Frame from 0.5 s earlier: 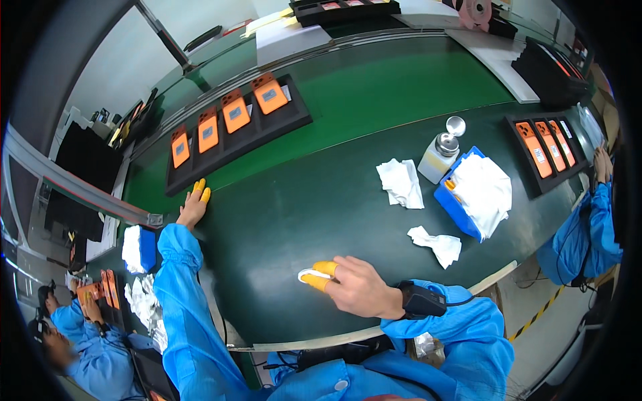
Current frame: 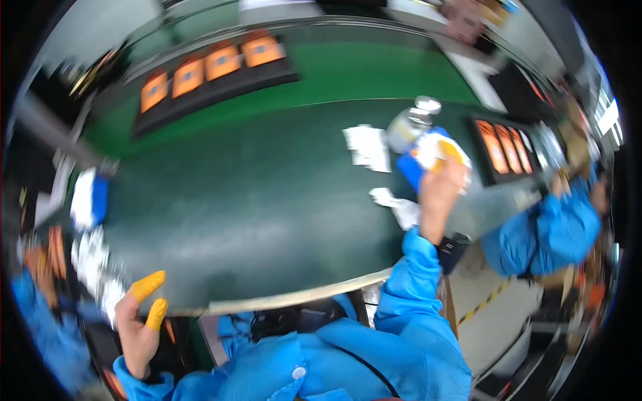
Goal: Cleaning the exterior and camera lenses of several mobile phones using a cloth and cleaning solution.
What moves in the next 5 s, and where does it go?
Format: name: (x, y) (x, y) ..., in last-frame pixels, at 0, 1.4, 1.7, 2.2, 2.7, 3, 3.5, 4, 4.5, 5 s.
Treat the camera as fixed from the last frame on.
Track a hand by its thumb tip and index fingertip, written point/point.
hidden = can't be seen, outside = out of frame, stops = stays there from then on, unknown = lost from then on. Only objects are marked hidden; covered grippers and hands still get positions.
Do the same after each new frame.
black foam phone tray: hidden (141, 386) (154, 380) (183, 301) (240, 246) stops
orange phone: hidden (130, 397) (148, 399) (168, 317) (244, 249) (244, 249) (244, 249) (246, 249) (269, 248) (246, 224)
crumpled white cloth: (397, 207) (397, 207) (397, 207) (397, 207) (397, 207) (397, 207) (397, 207) (409, 210) (424, 117) (331, 161)
left hand: (160, 305)/(155, 283) outside outside (180, 382)/(178, 359) (208, 322)/(227, 325) (247, 322)/(243, 308) (224, 306)/(216, 293) (247, 293)/(221, 273) (278, 296)/(255, 274) (243, 273)/(238, 279)
right hand: (431, 160)/(439, 147) (203, 340)/(187, 336) (197, 338)/(168, 313) (285, 302)/(286, 260) (395, 229)/(400, 210) (410, 206)/(413, 197) (409, 203)/(407, 194) (422, 190)/(412, 184) (429, 132)/(421, 116) (344, 181)/(325, 167)

